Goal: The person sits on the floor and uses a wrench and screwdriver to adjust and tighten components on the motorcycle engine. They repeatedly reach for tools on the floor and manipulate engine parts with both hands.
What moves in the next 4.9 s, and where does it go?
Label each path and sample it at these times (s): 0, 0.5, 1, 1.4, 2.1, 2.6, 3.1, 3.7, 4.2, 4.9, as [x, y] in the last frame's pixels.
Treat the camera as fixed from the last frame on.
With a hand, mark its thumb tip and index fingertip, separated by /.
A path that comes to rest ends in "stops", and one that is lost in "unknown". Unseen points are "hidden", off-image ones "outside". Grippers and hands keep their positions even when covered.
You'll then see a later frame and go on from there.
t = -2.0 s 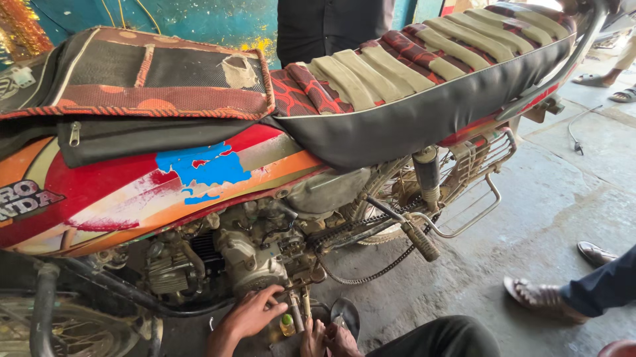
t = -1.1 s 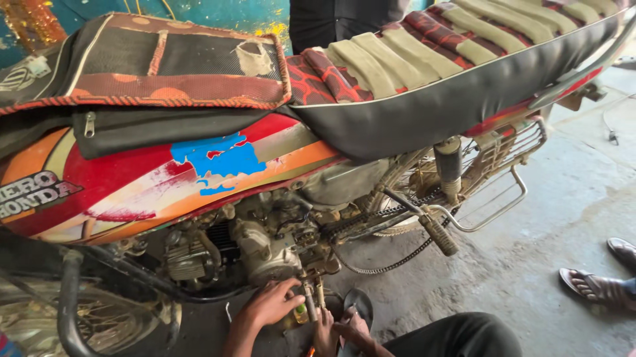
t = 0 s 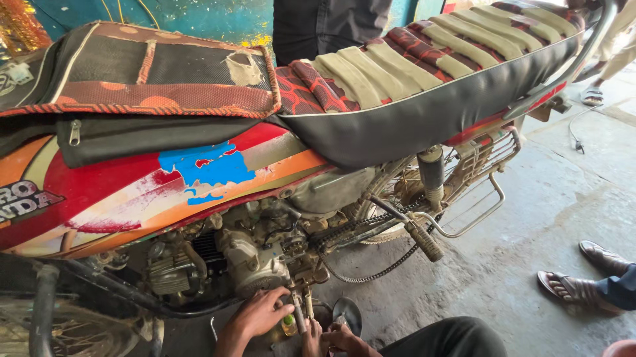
left hand: [292, 308]/[287, 293] [292, 309]/[287, 293] [294, 310]/[288, 295] [296, 310]/[291, 293] [303, 322]/[298, 302] [303, 324]/[297, 304] [306, 328]/[300, 307] [283, 324]/[276, 306] [281, 319]/[273, 305] [280, 304]/[272, 291]
right hand: [312, 327]/[319, 323] [309, 328]/[316, 325] [308, 331]/[316, 328] [308, 332]/[315, 327] [317, 340]/[324, 338] [317, 342]/[325, 339] [321, 340]/[332, 338] [328, 345]/[335, 344] [326, 344]/[333, 343] [317, 329]/[327, 324]

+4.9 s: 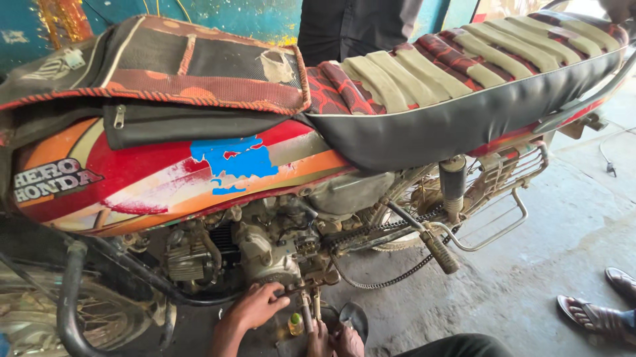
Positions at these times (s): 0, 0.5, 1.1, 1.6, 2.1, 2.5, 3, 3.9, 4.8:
left hand: [287, 301]/[280, 288] [284, 300]/[278, 287] [297, 294]/[289, 282] [288, 333]/[280, 334] outside outside outside outside outside
right hand: [321, 330]/[331, 326] [324, 333]/[332, 330] [323, 329]/[330, 321] [331, 331]/[338, 330] [302, 269]/[312, 262] [312, 264]/[311, 248] [376, 221]/[389, 209] outside/[341, 347] outside

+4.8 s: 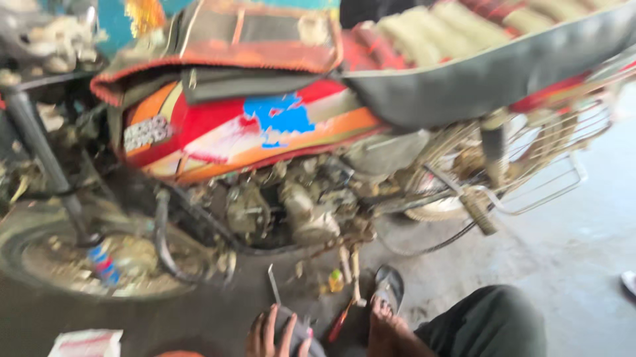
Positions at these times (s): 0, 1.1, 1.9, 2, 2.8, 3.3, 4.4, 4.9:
left hand: [307, 334]/[292, 313] [233, 294]/[230, 284] [132, 276]/[127, 270] [143, 287]/[138, 281] [164, 254]/[157, 251] [308, 241]/[302, 223] [298, 256]/[296, 251] [300, 257]/[298, 254]
right hand: [363, 327]/[364, 313] [333, 306]/[350, 295] [332, 341]/[328, 326] [333, 342]/[326, 326] [336, 353]/[326, 338] [340, 295]/[332, 284] [376, 221]/[386, 188] [354, 241]/[358, 215]

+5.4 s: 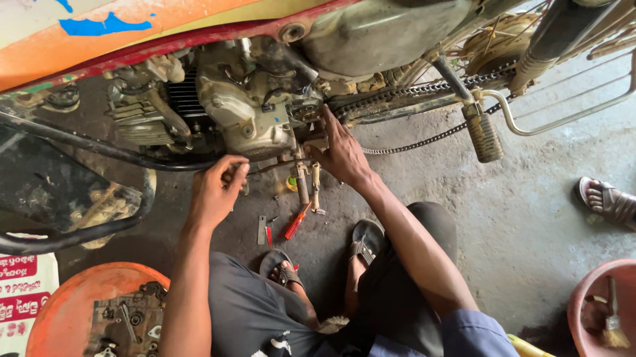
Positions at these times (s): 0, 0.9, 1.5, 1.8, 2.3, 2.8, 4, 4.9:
left hand: [246, 167]/[245, 162] [249, 167]/[248, 164] [237, 165]/[236, 163] [209, 153]/[208, 148] [222, 162]/[225, 157] [214, 165]/[216, 161] [223, 170]/[219, 157] [223, 169]/[224, 165]
right hand: [307, 149]/[326, 103] [306, 151]/[329, 101] [306, 143]/[316, 104] [299, 156]/[296, 133] [418, 245]/[407, 252] [423, 287]/[412, 293] [414, 284]/[403, 289] [416, 285]/[405, 289]

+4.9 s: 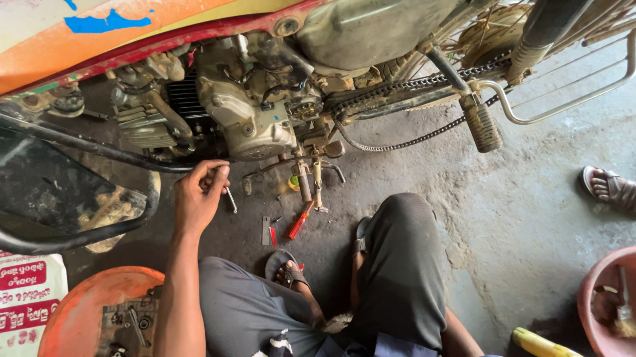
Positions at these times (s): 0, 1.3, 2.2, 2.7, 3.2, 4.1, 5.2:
green-handled screwdriver: hidden hidden outside [285, 150] [282, 134] [292, 127] [275, 136]
left hand: [226, 169]/[227, 165] [224, 147]/[219, 135] [229, 158]/[227, 150] [292, 168]/[278, 145] [294, 155]/[281, 134] [313, 146]/[295, 131] [281, 131]/[270, 128]
right hand: [423, 281]/[412, 285] [453, 162]/[428, 152] outside/[427, 17] [286, 135]/[276, 148] [285, 131]/[284, 128] [296, 129]/[292, 126] [288, 139]/[286, 119]

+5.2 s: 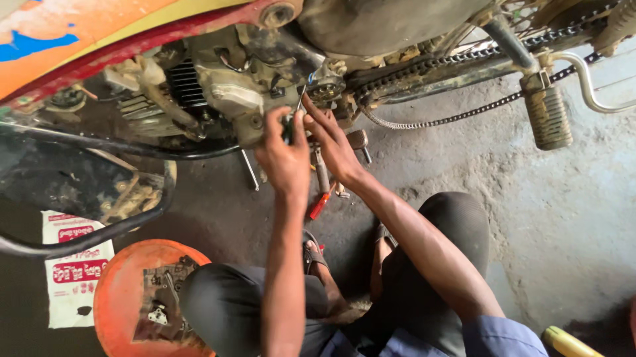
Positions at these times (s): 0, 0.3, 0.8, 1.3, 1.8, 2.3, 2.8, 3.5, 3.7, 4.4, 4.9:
green-handled screwdriver: [292, 119] [282, 112] [275, 110] [274, 102] [293, 96] [296, 93] stops
left hand: [299, 112]/[287, 110] [293, 107]/[279, 105] [292, 105]/[283, 97] [292, 105]/[283, 96] [281, 115]/[285, 88] [280, 112]/[290, 90] [275, 108]/[288, 92] [287, 112]/[291, 85] [286, 113]/[291, 88] [281, 119]/[292, 92] [286, 113]/[289, 90]
right hand: [308, 120]/[306, 94] [287, 127]/[305, 91] [283, 130]/[306, 91] [288, 128]/[307, 89] [294, 128]/[305, 92] [280, 131]/[302, 91] [277, 134]/[302, 92] [298, 120]/[301, 92] [299, 122]/[299, 92] [288, 132]/[300, 94] [295, 128]/[296, 93]

